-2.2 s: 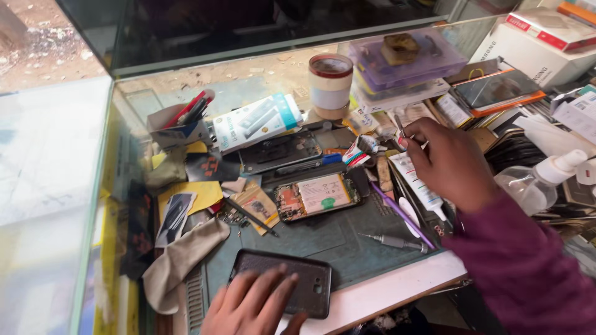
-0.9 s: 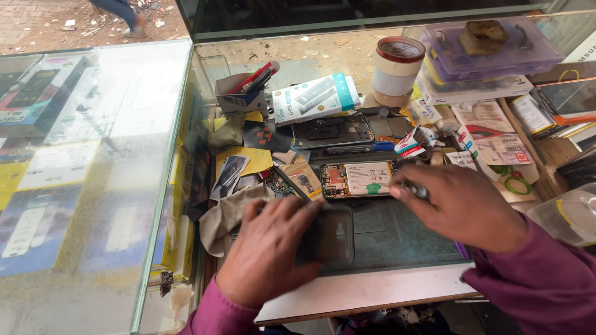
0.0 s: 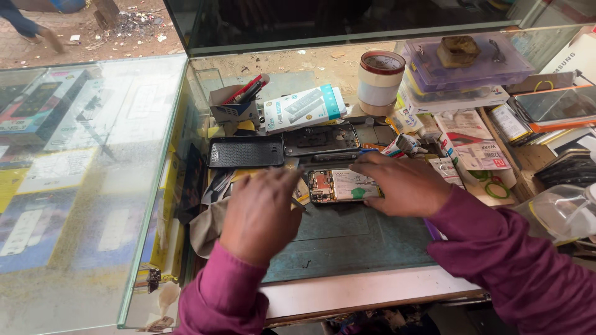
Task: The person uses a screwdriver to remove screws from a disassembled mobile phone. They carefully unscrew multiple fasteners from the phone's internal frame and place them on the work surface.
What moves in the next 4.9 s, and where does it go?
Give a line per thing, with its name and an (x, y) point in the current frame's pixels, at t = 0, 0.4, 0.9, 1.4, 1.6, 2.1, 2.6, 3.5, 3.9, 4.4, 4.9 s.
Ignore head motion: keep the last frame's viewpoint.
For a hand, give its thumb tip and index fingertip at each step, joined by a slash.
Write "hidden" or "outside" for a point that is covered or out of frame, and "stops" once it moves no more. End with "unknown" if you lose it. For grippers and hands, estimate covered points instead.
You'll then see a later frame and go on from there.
opened phone with white battery: (349, 185) (346, 184) (344, 172) (357, 220) (356, 229) (350, 232) stops
silver precision screwdriver: hidden hidden (374, 171) (384, 210) (384, 220) (388, 216) (393, 231) (346, 246) (340, 246) (337, 240) (335, 240)
left hand: (288, 207)/(295, 170) (280, 224)/(296, 200) (257, 230)/(267, 205) (294, 249)/(294, 245) (296, 251)/(295, 248) (269, 236)/(267, 236) (314, 251)/(308, 238) (298, 255)/(291, 236) stops
right hand: (368, 204)/(353, 165) (365, 203)/(349, 162) (359, 198)/(339, 148) (371, 234)/(349, 192) (370, 245)/(355, 204) (369, 229)/(353, 198) (374, 227)/(364, 216) (332, 250)/(320, 235) (330, 247)/(317, 234) (333, 244)/(315, 233) (325, 244)/(314, 232)

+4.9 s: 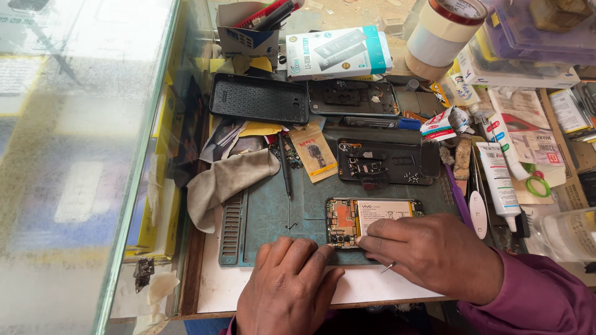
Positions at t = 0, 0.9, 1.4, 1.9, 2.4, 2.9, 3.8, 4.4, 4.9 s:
opened phone with white battery: (374, 222) (374, 222) (374, 222) (374, 222) (367, 231) (361, 229) (355, 232) stops
silver precision screwdriver: (397, 262) (412, 161) (407, 151) (539, 225) (508, 231) (483, 235) (477, 233) (470, 229) (471, 255)
small black speaker module: hidden (383, 155) (373, 151) (474, 204) (434, 229) (411, 234) (408, 233) (402, 234) (402, 234)
left hand: (338, 273)/(327, 248) (341, 286)/(330, 260) (343, 301)/(329, 272) (423, 292)/(422, 225) (429, 274)/(435, 213) (423, 291)/(437, 255) (413, 289)/(436, 256) (414, 287)/(426, 262) (424, 285)/(434, 261)
right hand: (379, 263)/(366, 244) (395, 171)/(397, 162) (389, 167)/(392, 149) (494, 228)/(474, 176) (468, 250)/(463, 223) (442, 252)/(429, 225) (437, 248)/(438, 220) (448, 237)/(438, 220) (474, 250)/(435, 225)

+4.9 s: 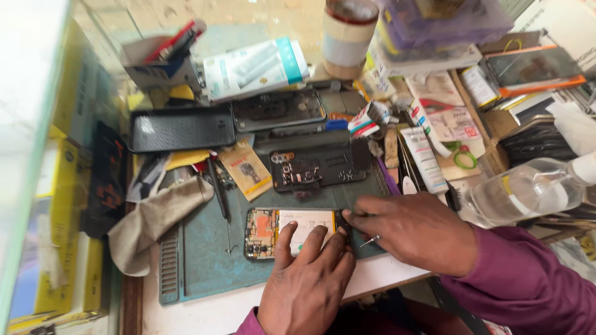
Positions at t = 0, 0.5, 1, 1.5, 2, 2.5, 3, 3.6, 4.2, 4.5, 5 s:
silver precision screwdriver: (380, 236) (421, 151) (381, 143) (362, 135) (363, 134) (363, 138) (358, 139) (391, 106) (364, 111) (367, 108) (360, 135)
left hand: (338, 274)/(345, 250) (380, 328)/(347, 252) (344, 285)/(339, 251) (343, 271)/(338, 249) (343, 270)/(338, 247) (344, 271)/(340, 248) (344, 271)/(339, 247) (344, 291)/(337, 251) (343, 298)/(338, 252) (344, 296)/(338, 253) (349, 297)/(338, 250)
right hand: (381, 232)/(348, 215) (420, 160)/(424, 123) (367, 161)/(371, 155) (353, 153)/(356, 134) (353, 148)/(364, 120) (353, 155)/(367, 110) (350, 156)/(361, 114) (376, 119)/(382, 107) (355, 114)/(357, 109) (355, 115)/(359, 106) (349, 153)/(354, 139)

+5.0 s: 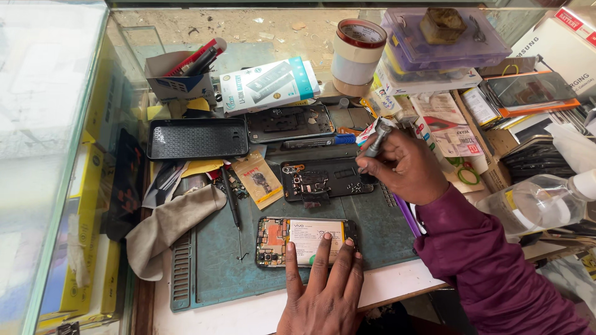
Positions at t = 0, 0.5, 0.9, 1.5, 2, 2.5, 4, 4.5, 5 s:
silver precision screwdriver: (374, 146) (369, 150) (370, 150) (400, 210) (395, 213) stops
left hand: (363, 303)/(352, 257) (364, 300)/(352, 258) (362, 298)/(353, 257) (360, 292)/(354, 252) stops
right hand: (363, 163)/(368, 150) (359, 166)/(363, 153) (360, 165)/(364, 154) (389, 221)/(420, 172) (383, 226)/(407, 185) (384, 227)/(406, 187) (384, 227)/(405, 193) stops

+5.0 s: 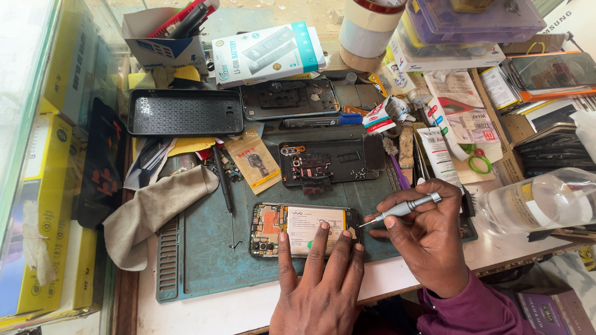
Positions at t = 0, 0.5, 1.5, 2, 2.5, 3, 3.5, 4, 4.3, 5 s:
silver precision screwdriver: (401, 209) (400, 210) (396, 202) (395, 203) (399, 204) (399, 200) (393, 199) (392, 208) (378, 221) (388, 212)
right hand: (389, 221)/(417, 186) (387, 221)/(415, 186) (384, 213)/(403, 169) (382, 214)/(404, 171) (384, 214)/(413, 170) (386, 210)/(411, 169) (380, 208)/(404, 168) (377, 217)/(404, 175) (384, 235)/(380, 202) (373, 222)/(386, 176)

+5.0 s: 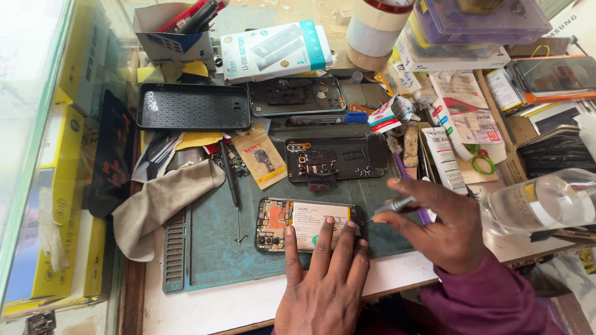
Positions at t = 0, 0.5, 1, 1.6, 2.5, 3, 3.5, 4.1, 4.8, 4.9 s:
silver precision screwdriver: (396, 206) (397, 212) (397, 209) (392, 218) (404, 153) (387, 156) (419, 197) (404, 212) stops
left hand: (358, 281)/(357, 241) (360, 281)/(359, 242) (360, 284)/(359, 242) (361, 286)/(360, 242) (357, 296)/(359, 247) (361, 291)/(358, 245) (358, 286)/(357, 246) (362, 283)/(357, 248) (358, 281)/(356, 250) (358, 282)/(356, 249)
right hand: (380, 216)/(395, 170) (380, 221)/(396, 181) (379, 221)/(395, 184) (384, 248)/(389, 198) (393, 163)/(412, 121) (376, 168)/(388, 133) (413, 201)/(433, 156) (401, 214)/(413, 179) (397, 214)/(411, 180) (396, 217)/(412, 179)

